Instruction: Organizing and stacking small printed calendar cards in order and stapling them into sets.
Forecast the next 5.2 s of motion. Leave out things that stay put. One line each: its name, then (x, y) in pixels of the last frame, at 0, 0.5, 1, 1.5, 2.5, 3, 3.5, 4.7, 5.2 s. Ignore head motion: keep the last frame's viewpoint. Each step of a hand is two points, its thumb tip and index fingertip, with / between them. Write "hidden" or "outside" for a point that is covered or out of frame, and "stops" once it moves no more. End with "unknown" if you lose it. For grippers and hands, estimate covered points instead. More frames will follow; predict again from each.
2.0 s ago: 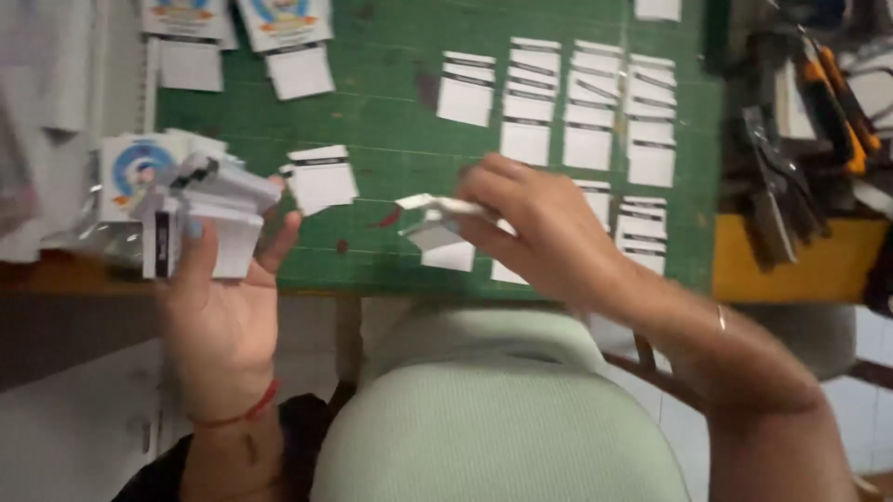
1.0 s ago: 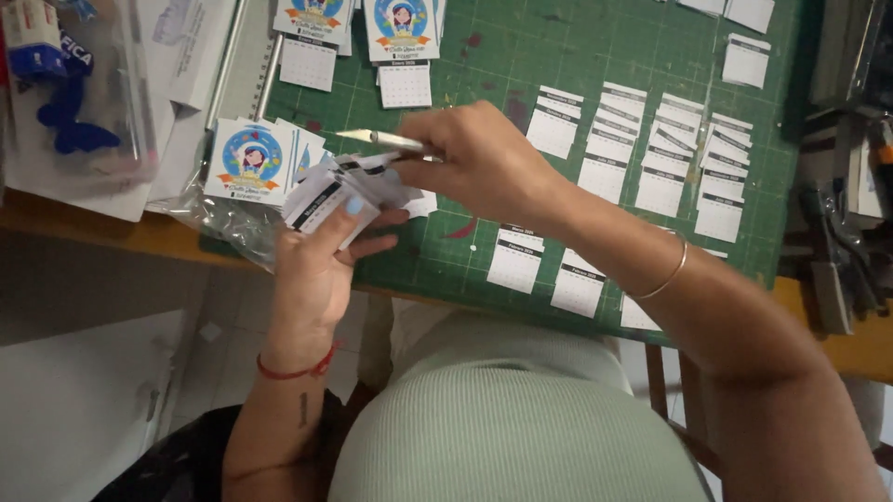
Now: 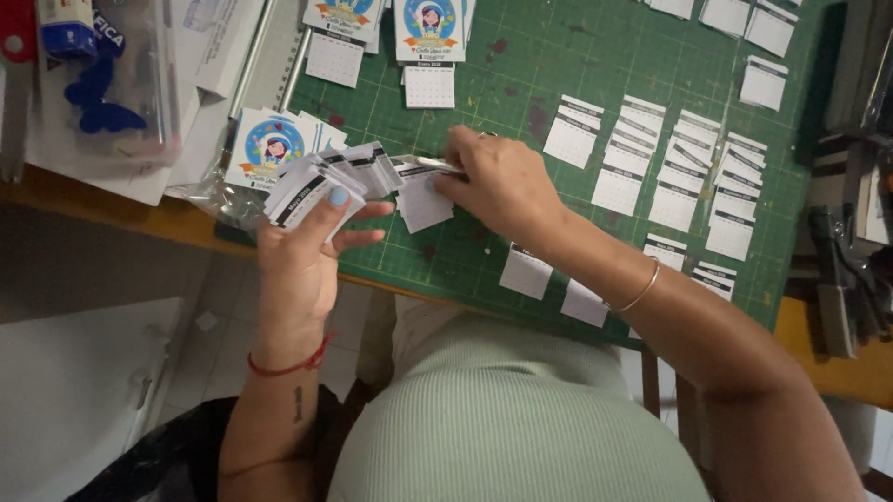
fanned bunch of calendar cards: (328, 188) (322, 190) (307, 186) (309, 191) (306, 211) (360, 227) (401, 225) (531, 168) (321, 181)
silver craft knife: (430, 163) (425, 159) (408, 177) (400, 166) (438, 143) (590, 112) (588, 104) (694, 114) (483, 125)
small white calendar card: (424, 198) (422, 197) (414, 199) (414, 198) (449, 186) (564, 158) (565, 151) hidden hidden
small white calendar card: hidden hidden hidden hidden hidden hidden hidden (646, 152) (459, 167)
left hand: (341, 192)/(342, 164) (343, 193)/(321, 150) (329, 194)/(295, 147) (331, 194)/(303, 149) (328, 216)/(298, 181) (380, 239)/(368, 203) (413, 236)/(409, 204) (546, 187)/(535, 151) (331, 193)/(289, 141)
right hand: (440, 182)/(459, 165) (439, 172)/(432, 155) (425, 201)/(435, 163) (423, 201)/(421, 153) (461, 166)/(454, 157) (590, 142)/(586, 139) (588, 131)/(603, 93) (657, 139)/(674, 160) (489, 152)/(479, 145)

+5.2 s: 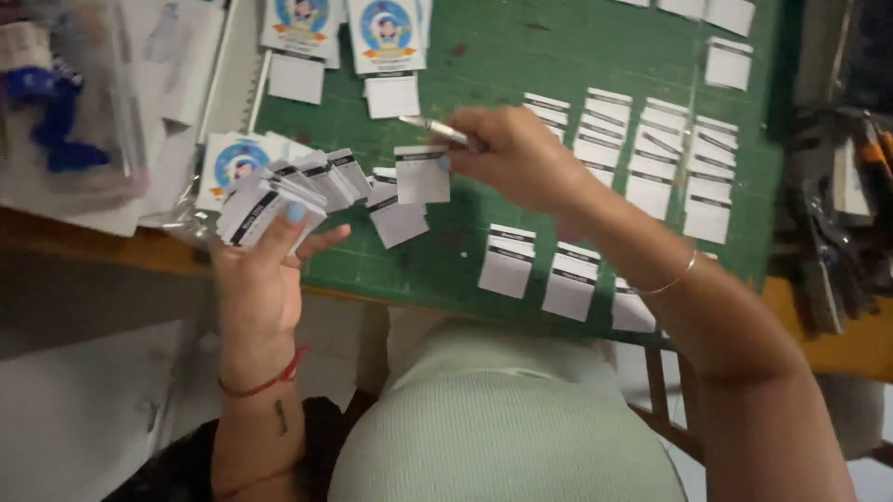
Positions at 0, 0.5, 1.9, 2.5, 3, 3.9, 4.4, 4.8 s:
fanned bunch of calendar cards: (286, 199) (277, 211) (378, 319) (367, 305) (368, 303) (376, 288) (374, 288) (364, 295)
silver craft knife: (444, 131) (412, 141) (429, 158) (440, 230) (422, 219) (403, 209) (432, 205) (460, 189)
small white calendar card: (423, 174) (399, 194) (397, 212) (397, 212) (391, 204) (386, 210) (381, 218) (370, 209)
left hand: (296, 210)/(251, 163) (292, 218)/(277, 189) (380, 337)/(405, 320) (369, 320)/(392, 302) (369, 318)/(393, 302) (373, 305)/(397, 289) (370, 301)/(397, 289) (361, 309)/(388, 294)
right hand: (452, 157)/(442, 151) (422, 163)/(414, 135) (458, 156)/(445, 154) (463, 227)/(457, 227) (467, 214)/(449, 212) (448, 207)/(427, 206) (442, 213)/(425, 212) (496, 194)/(486, 189)

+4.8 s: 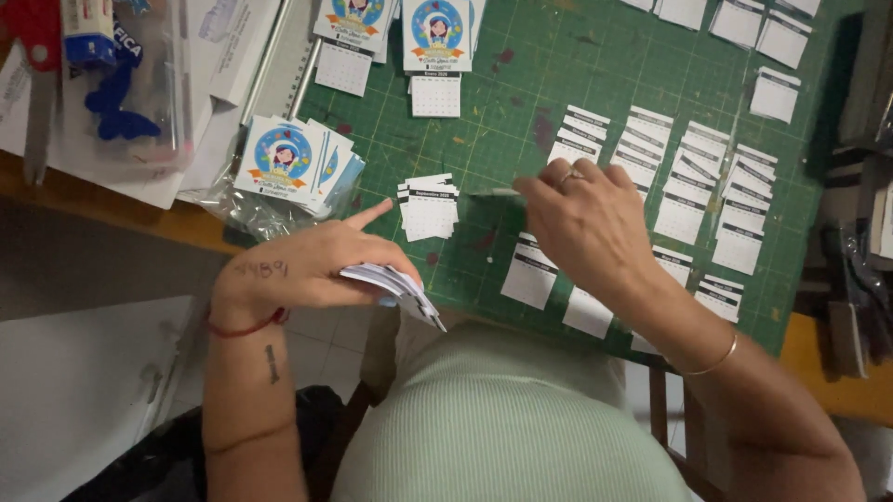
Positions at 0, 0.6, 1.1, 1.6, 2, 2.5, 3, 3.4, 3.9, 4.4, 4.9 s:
fanned bunch of calendar cards: (396, 287) (397, 274) (386, 212) (335, 202) (325, 222) (330, 227) (318, 212) (334, 209) (359, 211) (320, 206) (322, 204)
silver craft knife: (497, 192) (493, 178) (495, 172) (476, 157) (481, 160) (471, 169) (437, 178) (443, 179) (456, 176) (445, 181) (443, 194)
left hand: (392, 301)/(420, 289) (395, 288)/(421, 276) (382, 237)/(401, 200) (354, 216)/(346, 184) (337, 238)/(339, 203) (340, 241)/(350, 203) (330, 228)/(327, 187) (347, 227)/(342, 184) (376, 230)/(370, 183) (338, 221)/(326, 172) (342, 221)/(329, 176)
right hand: (533, 200)/(522, 195) (545, 196)/(516, 186) (521, 181)/(512, 164) (459, 190)/(456, 197) (467, 192)/(464, 190) (460, 194)/(459, 200) (447, 195)/(450, 165) (433, 192)/(427, 163) (426, 191)/(427, 195) (450, 202)/(448, 175) (451, 209)/(453, 187)

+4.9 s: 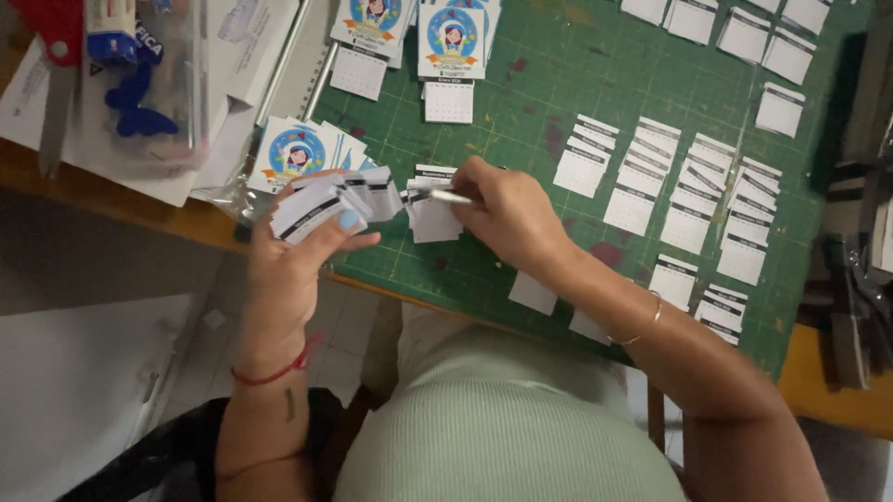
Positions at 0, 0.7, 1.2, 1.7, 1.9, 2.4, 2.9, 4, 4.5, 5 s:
fanned bunch of calendar cards: (332, 204) (374, 233) (392, 251) (406, 252) (478, 266) (551, 309) (562, 335) (507, 304) (572, 360) (582, 365)
silver craft knife: (449, 197) (616, 216) (545, 321) (558, 297) (641, 315) (666, 335) (672, 365) (609, 323) (682, 447) (697, 444)
small white calendar card: (434, 216) (561, 210) (534, 305) (526, 296) stops
small white calendar card: hidden hidden hidden hidden hidden (611, 319) (621, 348) (592, 320) (585, 324) (585, 324)
left hand: (351, 221)/(340, 176) (383, 244)/(384, 207) (404, 266)/(408, 231) (423, 269)/(427, 233) (492, 286)/(500, 253) (561, 326)/(570, 284) (567, 355)/(582, 323) (510, 324)/(524, 288) (571, 378)/(593, 351) (579, 388)/(603, 363)
right hand: (458, 211)/(460, 189) (601, 225)/(616, 247) (568, 308)/(574, 314) (563, 297)/(590, 289) (606, 292)/(582, 276) (620, 317)/(619, 315) (622, 347)/(630, 351) (613, 322)/(623, 315) (647, 397)/(634, 391) (659, 403)/(655, 403)

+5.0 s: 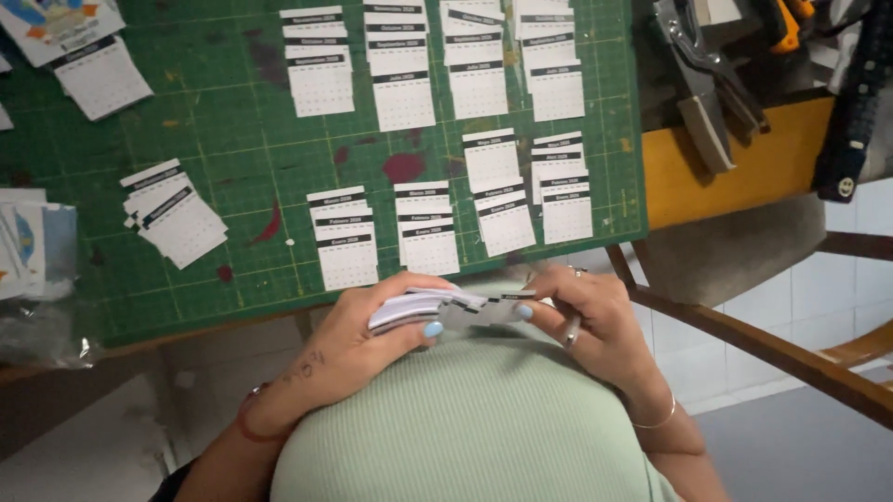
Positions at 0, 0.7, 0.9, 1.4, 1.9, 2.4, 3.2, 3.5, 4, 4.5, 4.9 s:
fanned bunch of calendar cards: (426, 310) (304, 286) (231, 288) (13, 316) (6, 306) (71, 290) (19, 305) (28, 300) (102, 269) (121, 268) (125, 272)
silver craft knife: (572, 328) (466, 268) (374, 242) (217, 154) (172, 208) (130, 201) (186, 179) (216, 178) outside outside outside
small white calendar card: (505, 305) (406, 262) (331, 252) (226, 207) (199, 233) stops
small white calendar card: hidden hidden hidden hidden hidden (106, 261) (169, 230) (180, 233) outside outside outside
left hand: (430, 336)/(448, 296) (320, 302)/(313, 247) (264, 297)/(246, 243) (47, 326)/outside (27, 316)/outside (105, 293)/(58, 244) (58, 311)/outside (21, 303)/(6, 261) (108, 287)/(68, 234) (128, 283)/(77, 233) (130, 287)/(84, 243)
right hand: (524, 305)/(522, 305) (417, 262)/(413, 265) (334, 260)/(329, 247) (212, 193)/(213, 190) (190, 206)/(156, 175) (101, 243)/(122, 244) (191, 203)/(204, 206) (218, 198)/(213, 204) outside outside outside

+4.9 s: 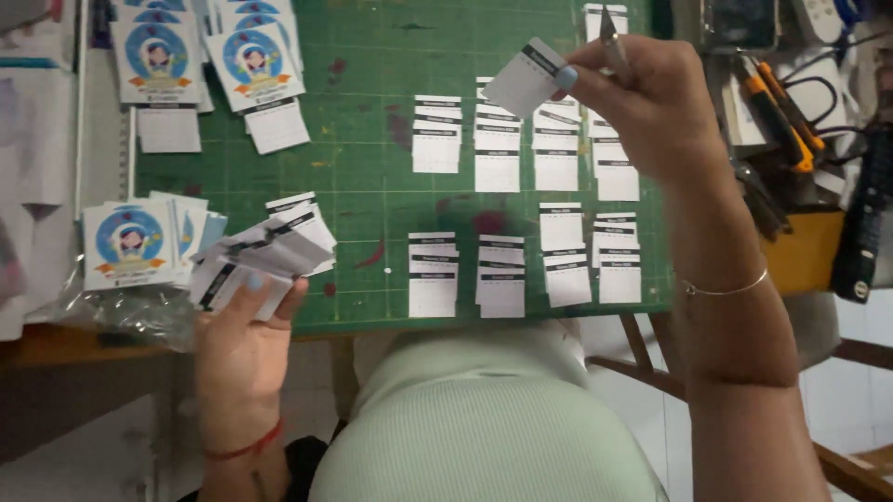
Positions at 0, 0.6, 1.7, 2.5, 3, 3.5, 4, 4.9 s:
fanned bunch of calendar cards: (258, 268) (237, 264) (198, 274) (240, 301) (264, 297) (354, 305) (380, 311) (325, 311)
silver craft knife: (614, 49) (641, 91) (300, 191) (335, 180) (343, 188) (464, 220) (494, 234) (642, 95)
small white calendar card: (527, 77) (617, 100) hidden hidden hidden hidden hidden hidden
small white calendar card: hidden hidden (271, 235) (297, 232) (298, 242) (399, 255) (429, 261) (541, 132)
white calendar card with black header: hidden hidden hidden hidden (303, 260) (392, 274) (421, 279) (366, 268)
left hand: (264, 280)/(231, 240) (247, 276)/(204, 234) (229, 277)/(196, 250) (263, 318)/(247, 261) (283, 311)/(273, 267) (367, 320)/(372, 282) (392, 327)/(402, 290) (351, 327)/(350, 287)
right hand: (560, 76)/(554, 72) (657, 93)/(653, 82) (274, 218)/(275, 212) (322, 216)/(316, 212) (319, 222)/(316, 226) (430, 245)/(427, 257) (460, 260)/(451, 262) (586, 128)/(582, 128)

